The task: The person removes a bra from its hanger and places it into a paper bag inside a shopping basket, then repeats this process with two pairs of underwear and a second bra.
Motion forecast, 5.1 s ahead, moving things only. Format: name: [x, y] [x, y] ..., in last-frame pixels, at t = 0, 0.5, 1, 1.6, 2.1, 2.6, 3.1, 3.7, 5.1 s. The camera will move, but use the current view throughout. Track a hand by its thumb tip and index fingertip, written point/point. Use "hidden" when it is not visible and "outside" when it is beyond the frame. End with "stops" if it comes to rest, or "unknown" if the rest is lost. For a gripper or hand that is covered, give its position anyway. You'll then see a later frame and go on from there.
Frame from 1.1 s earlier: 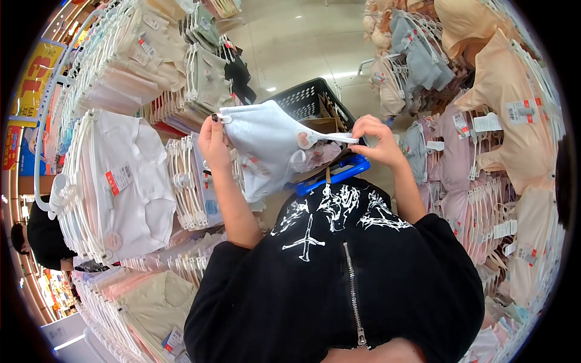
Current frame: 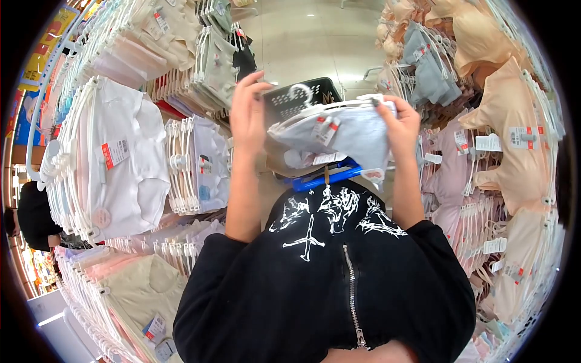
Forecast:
light blue bra on a white hanger: [338, 134] [339, 129] [358, 130] [346, 130] [340, 129] [335, 146] [327, 151] [382, 134] [403, 315]
left hand: [261, 95]/[268, 86] [263, 108]/[267, 109] [278, 110]/[279, 107] [266, 102]/[271, 104] [293, 114]/[296, 110] [307, 121]/[307, 121] [302, 124]/[299, 116] [298, 122]/[300, 122] [413, 265]/[416, 262]
right hand: [377, 104]/[377, 99] [411, 108]/[409, 105] [427, 112]/[423, 110] [419, 114]/[414, 108] [414, 109]/[422, 96] [335, 126]/[335, 117] [331, 123]/[330, 118] [401, 121]/[400, 112] [425, 337]/[426, 319]

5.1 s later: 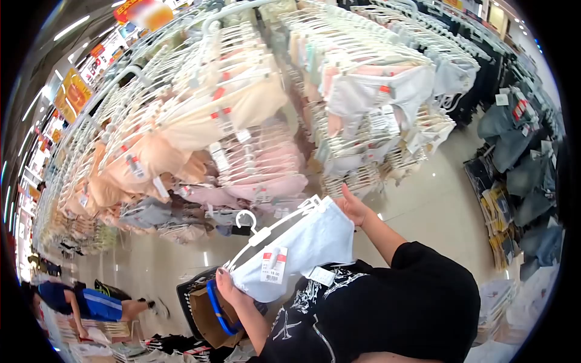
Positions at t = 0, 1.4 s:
light blue bra on a white hanger: [295, 247] [382, 221]
left hand: [223, 270]/[226, 263] [332, 217]/[332, 213]

